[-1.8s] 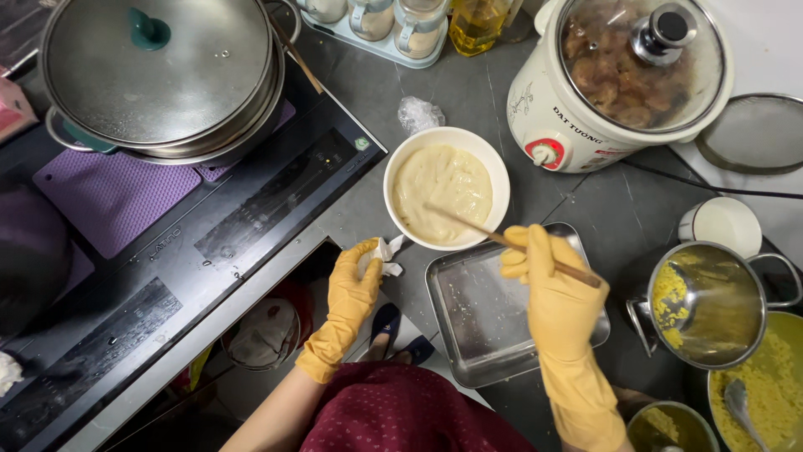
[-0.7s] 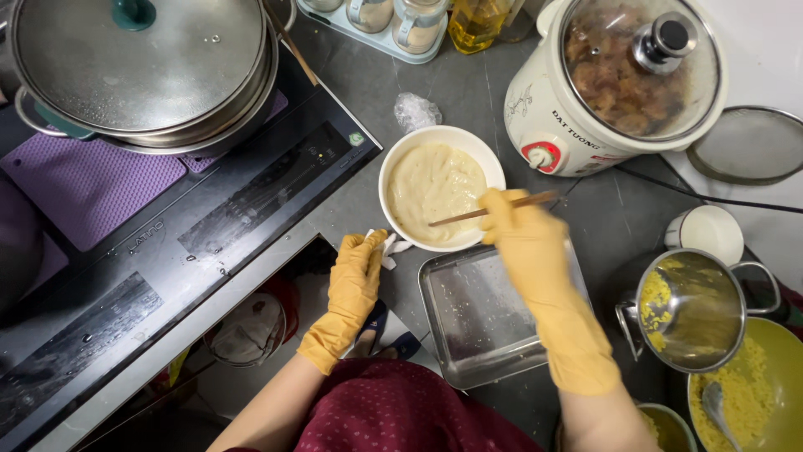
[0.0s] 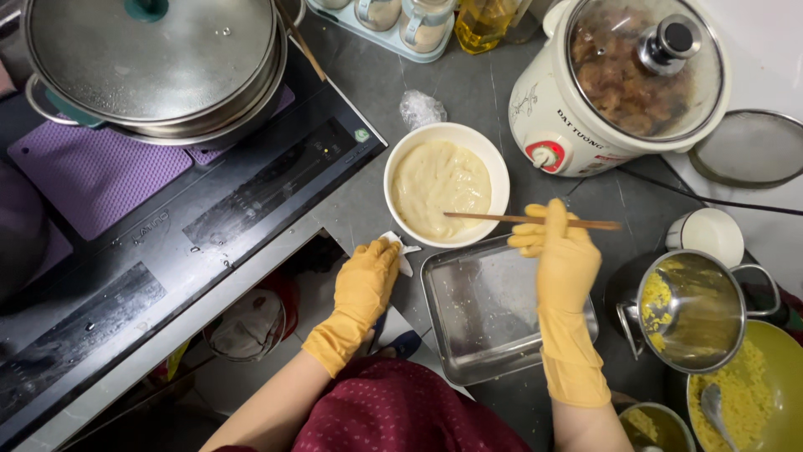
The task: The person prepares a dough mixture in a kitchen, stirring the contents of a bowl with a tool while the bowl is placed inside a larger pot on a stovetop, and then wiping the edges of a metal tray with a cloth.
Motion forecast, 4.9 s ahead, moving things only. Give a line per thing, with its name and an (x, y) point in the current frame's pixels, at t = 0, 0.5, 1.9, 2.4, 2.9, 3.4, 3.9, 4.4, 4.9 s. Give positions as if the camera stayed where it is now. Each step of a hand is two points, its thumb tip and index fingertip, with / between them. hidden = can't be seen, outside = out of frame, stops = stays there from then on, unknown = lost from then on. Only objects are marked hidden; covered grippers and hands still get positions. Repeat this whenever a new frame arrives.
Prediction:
wooden chopstick: (532, 220) (555, 232) (547, 204) (448, 250) (517, 239) (463, 256) (527, 234) (449, 258) (441, 260)
left hand: (399, 270)/(400, 257) (395, 267)/(399, 258) (399, 266)/(402, 256) (395, 266)/(402, 256) (393, 268)/(397, 245) (398, 273)/(391, 229) stops
right hand: (559, 210)/(534, 217) (611, 220)/(575, 228) (558, 195)/(543, 204) (433, 270)/(440, 274) (523, 248)/(514, 240) (453, 268)/(451, 262) (540, 239)/(527, 236) (445, 275)/(442, 266) (429, 277)/(429, 269)

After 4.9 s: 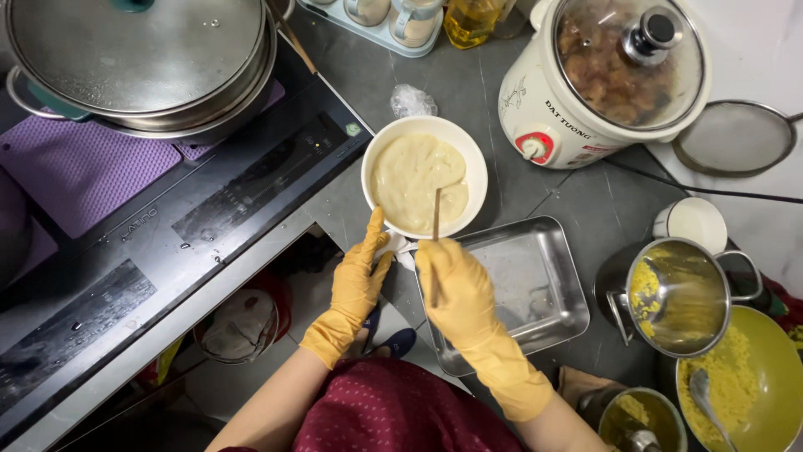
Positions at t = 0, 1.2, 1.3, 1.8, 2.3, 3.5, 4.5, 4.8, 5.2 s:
wooden chopstick: (435, 247) (504, 249) (501, 250) (467, 240) (496, 252) (436, 237) (440, 243) (414, 239) (421, 240)
right hand: (423, 265)/(424, 256) (498, 243)/(495, 243) (499, 246)/(492, 247) (460, 248)/(456, 248) (479, 256)/(472, 260) (417, 267)/(418, 270) (427, 271)/(423, 274) (390, 276)/(391, 271) (394, 279)/(397, 281)

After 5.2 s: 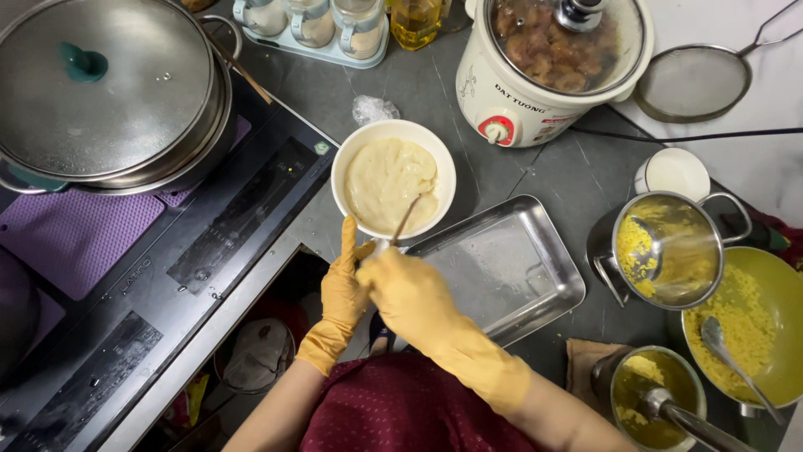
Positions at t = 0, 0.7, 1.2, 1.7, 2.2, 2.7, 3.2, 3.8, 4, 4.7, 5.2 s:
wooden chopstick: (391, 244) (519, 246) (457, 294) (461, 256) (400, 206) stops
crumpled white paper tissue: (374, 250) (368, 257) (368, 257) (368, 257) (368, 257) (368, 257) (368, 257) (368, 257) (368, 257) (367, 262) (348, 264)
steel pestle: (694, 424) (694, 424) (694, 424) (694, 424) (694, 424) (694, 424) (694, 424) (687, 400) (684, 390) (723, 412) (738, 425)
left hand: (382, 278)/(353, 228) (364, 269)/(341, 235) (344, 279)/(320, 251) (332, 278)/(308, 254) (347, 301)/(319, 235) (340, 246)/(329, 240) (578, 380)/(569, 354) (621, 399)/(613, 369) (616, 403)/(615, 373) (395, 281)/(352, 255) (361, 271)/(341, 275)
right hand: (372, 286)/(374, 287) (521, 278)/(522, 251) (454, 338)/(444, 308) (445, 295)/(444, 269) (389, 291)/(397, 214) (502, 348)/(510, 347) (732, 425)/outside (762, 425)/(726, 443) (758, 408)/(720, 393) outside outside/(784, 409)

